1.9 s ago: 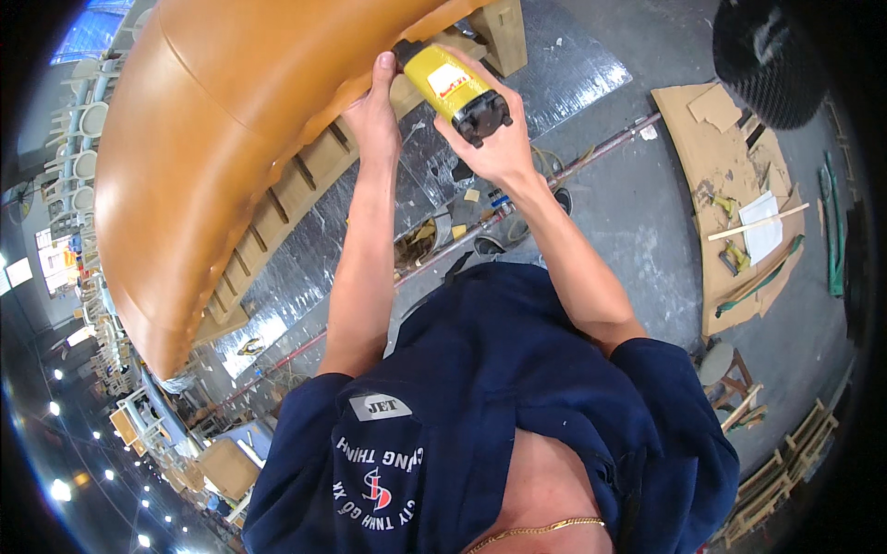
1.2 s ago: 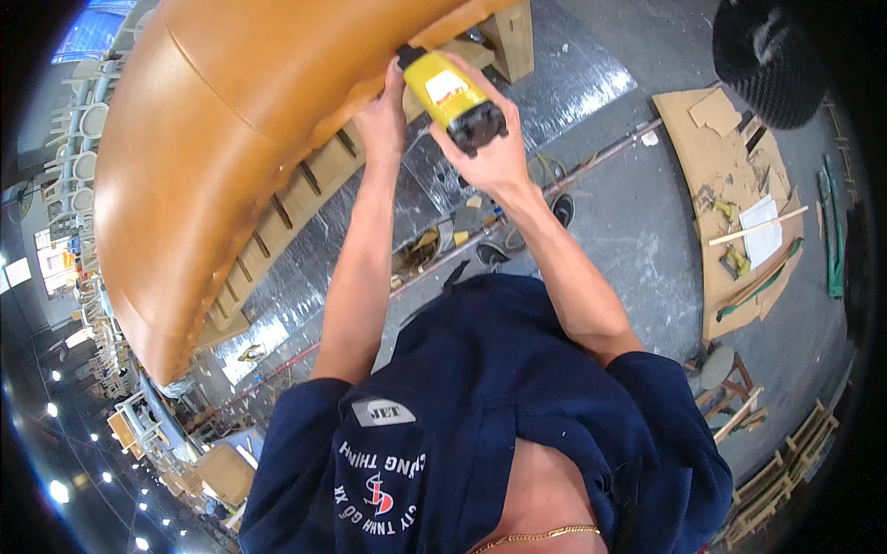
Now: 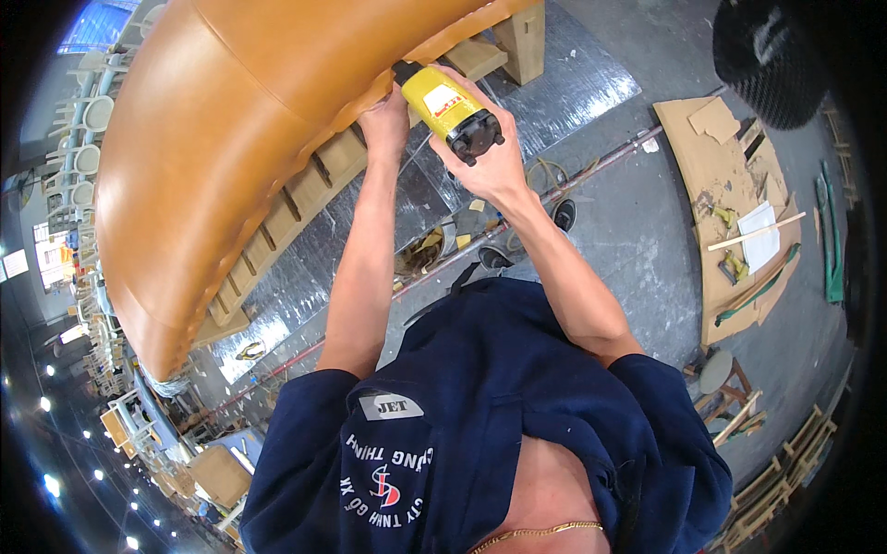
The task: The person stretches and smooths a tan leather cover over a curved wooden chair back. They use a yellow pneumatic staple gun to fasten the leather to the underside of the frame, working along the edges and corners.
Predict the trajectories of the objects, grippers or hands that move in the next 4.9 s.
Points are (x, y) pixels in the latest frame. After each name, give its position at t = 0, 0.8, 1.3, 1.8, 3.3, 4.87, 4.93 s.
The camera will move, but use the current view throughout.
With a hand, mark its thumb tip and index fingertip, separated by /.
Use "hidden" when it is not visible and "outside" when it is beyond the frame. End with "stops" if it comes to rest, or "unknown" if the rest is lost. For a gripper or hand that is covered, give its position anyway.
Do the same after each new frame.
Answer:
yellow pneumatic staple gun: (446, 108) (422, 131) (411, 141) (409, 141) (381, 169) (376, 198) (374, 187)
tan leather cover: (241, 127) (227, 155) (224, 152) (225, 152) (220, 171) (220, 202) (213, 204)
left hand: (399, 76)/(399, 69) (377, 92)/(373, 85) (379, 98)/(380, 92) (387, 99)/(388, 89) (348, 128)/(355, 124) (305, 158)/(312, 148) (307, 153)/(311, 144)
right hand: (430, 134)/(439, 70) (408, 159)/(416, 93) (400, 164)/(402, 99) (398, 170)/(397, 101) (369, 195)/(371, 127) (367, 222)/(357, 160) (366, 226)/(355, 163)

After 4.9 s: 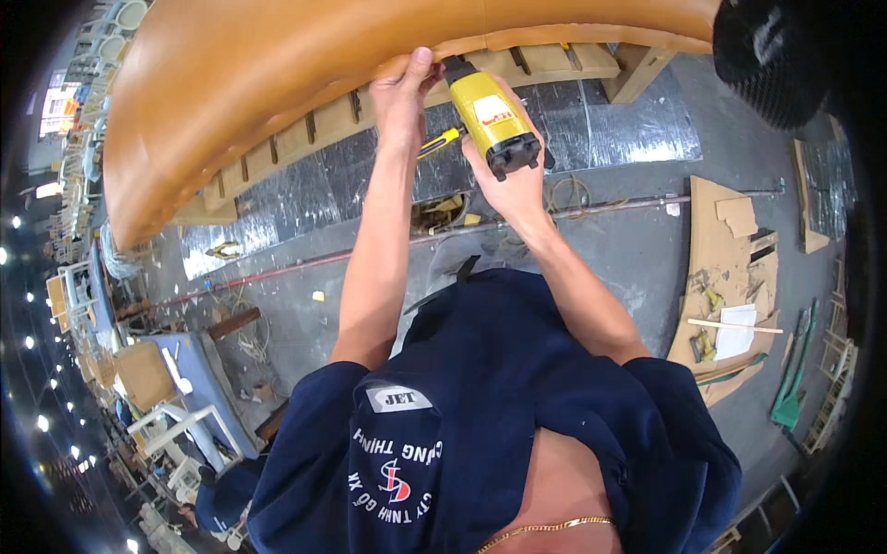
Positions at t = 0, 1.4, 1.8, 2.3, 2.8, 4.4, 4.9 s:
yellow pneumatic staple gun: (491, 115) (462, 104) (447, 113) (430, 119) (411, 123) (352, 140) (340, 146)
tan leather cover: (291, 58) (272, 49) (264, 57) (248, 68) (247, 64) (223, 84) (215, 95)
left hand: (425, 55)/(427, 50) (431, 60)/(434, 50) (422, 61)/(427, 50) (393, 69)/(391, 57) (393, 72)/(392, 59) (348, 89)/(353, 79) (331, 96)/(335, 83)
right hand: (460, 149)/(484, 84) (435, 127)/(467, 67) (422, 132)/(453, 72) (405, 143)/(434, 81) (389, 143)/(416, 81) (337, 160)/(352, 104) (327, 168)/(338, 109)

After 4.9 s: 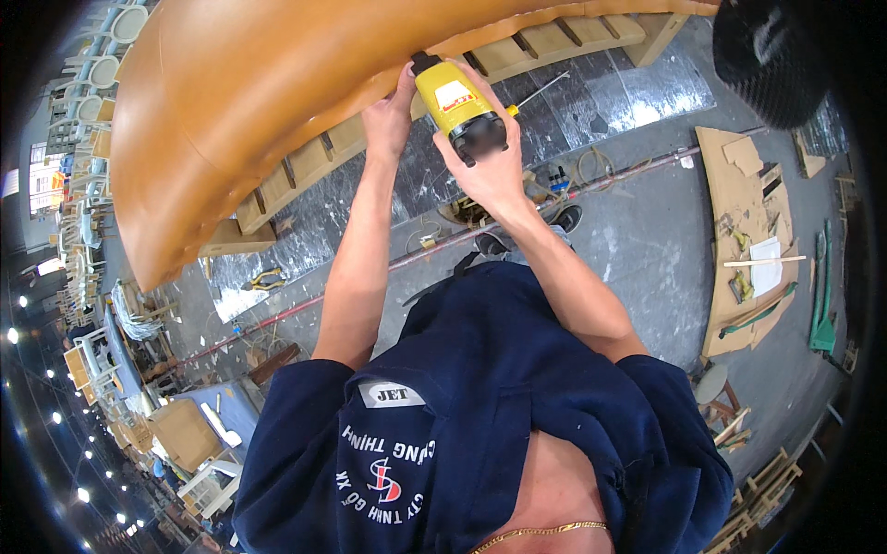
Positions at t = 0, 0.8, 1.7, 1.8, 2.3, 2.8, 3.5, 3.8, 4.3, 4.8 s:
yellow pneumatic staple gun: (457, 105) (437, 115) (418, 128) (414, 131) (397, 135) (395, 138) (392, 146) (389, 144) (372, 155) (358, 173)
tan leather cover: (263, 76) (255, 82) (232, 115) (233, 114) (232, 107) (229, 109) (219, 122) (221, 123) (224, 118) (217, 130)
left hand: (411, 68)/(405, 59) (399, 84)/(400, 74) (374, 89)/(377, 87) (373, 90)/(377, 87) (366, 93)/(365, 82) (370, 95)/(369, 82) (351, 101)/(351, 93) (356, 103)/(353, 92) (359, 106)/(358, 91) (317, 125)/(319, 108)
right hand: (439, 133)/(455, 65) (419, 146)/(430, 77) (399, 154)/(411, 87) (397, 155)/(408, 88) (382, 159)/(391, 94) (380, 161)/(391, 97) (373, 173)/(383, 107) (368, 172)/(380, 108) (358, 179)/(366, 116) (346, 195)/(350, 134)

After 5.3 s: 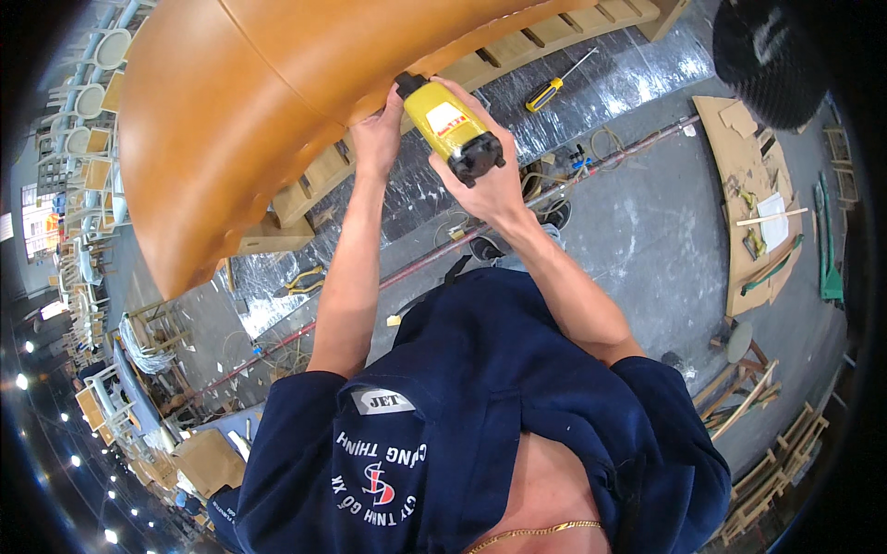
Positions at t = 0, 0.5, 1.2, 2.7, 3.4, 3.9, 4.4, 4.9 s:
yellow pneumatic staple gun: (449, 126) (437, 131) (448, 144) (401, 159) (383, 170) (375, 170) (378, 182) (345, 189)
tan leather cover: (269, 86) (266, 94) (316, 37) (247, 121) (237, 132) (232, 133) (239, 133) (227, 148)
left hand: (400, 85)/(397, 74) (396, 97)/(397, 87) (338, 133)/(341, 119) (360, 112)/(355, 100) (352, 119)/(348, 107) (343, 124)/(339, 110) (314, 144)/(317, 127) (316, 147)/(315, 135)
right hand: (436, 152)/(442, 82) (420, 162)/(424, 95) (437, 173)/(438, 108) (385, 184)/(391, 115) (367, 190)/(373, 124) (361, 196)/(364, 132) (360, 208)/(362, 145) (336, 216)/(333, 154)

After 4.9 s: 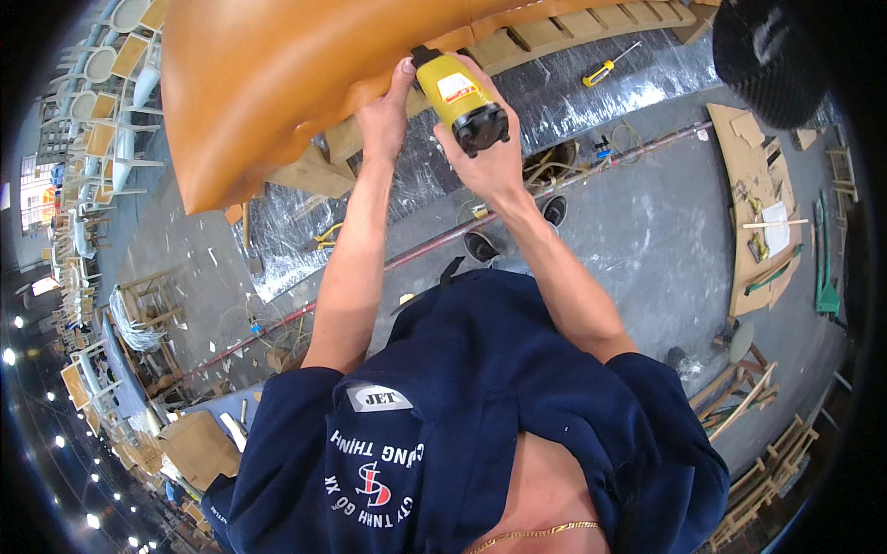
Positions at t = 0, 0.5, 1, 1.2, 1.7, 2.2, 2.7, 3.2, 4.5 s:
yellow pneumatic staple gun: (459, 97) (449, 114) (425, 114) (430, 114) (424, 118) (409, 134) (390, 133) (380, 135) (339, 175)
tan leather cover: (302, 53) (299, 57) (299, 66) (300, 63) (309, 60) (278, 107) (268, 99) (266, 95) (265, 119)
left hand: (409, 65)/(402, 59) (385, 73)/(391, 68) (387, 80)/(386, 74) (383, 84)/(382, 75) (374, 96)/(373, 85) (342, 101)/(341, 96) (351, 97)/(344, 87) (349, 98)/(343, 86) (307, 137)/(308, 128)
right hand: (438, 127)/(456, 58) (429, 135)/(443, 67) (414, 145)/(421, 76) (412, 146)/(420, 74) (412, 151)/(415, 81) (398, 167)/(393, 97) (373, 159)/(382, 96) (365, 166)/(372, 102) (330, 201)/(324, 138)

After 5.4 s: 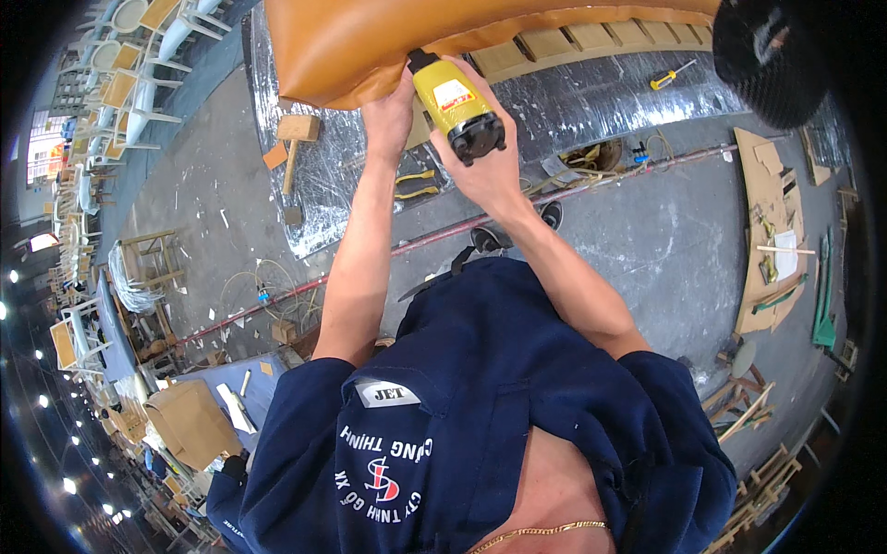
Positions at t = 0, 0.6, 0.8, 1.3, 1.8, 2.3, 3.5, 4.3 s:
yellow pneumatic staple gun: (455, 104) (437, 116) (431, 121) (444, 116) (430, 137) (395, 132) (389, 140) (366, 151)
tan leather cover: (377, 36) (379, 39) (376, 37) (372, 45) (371, 42) (355, 44) (347, 41) (346, 39)
left hand: (411, 69)/(411, 58) (398, 75)/(398, 67) (398, 80)/(400, 71) (395, 78)/(395, 70) (362, 93)/(368, 80) (367, 83)/(368, 73) (357, 87)/(358, 76) (351, 90)/(356, 85)
right hand: (433, 132)/(452, 63) (418, 144)/(429, 74) (415, 146)/(424, 75) (424, 149)/(437, 77) (415, 159)/(424, 90) (382, 157)/(397, 88) (376, 164)/(388, 97) (352, 170)/(367, 104)

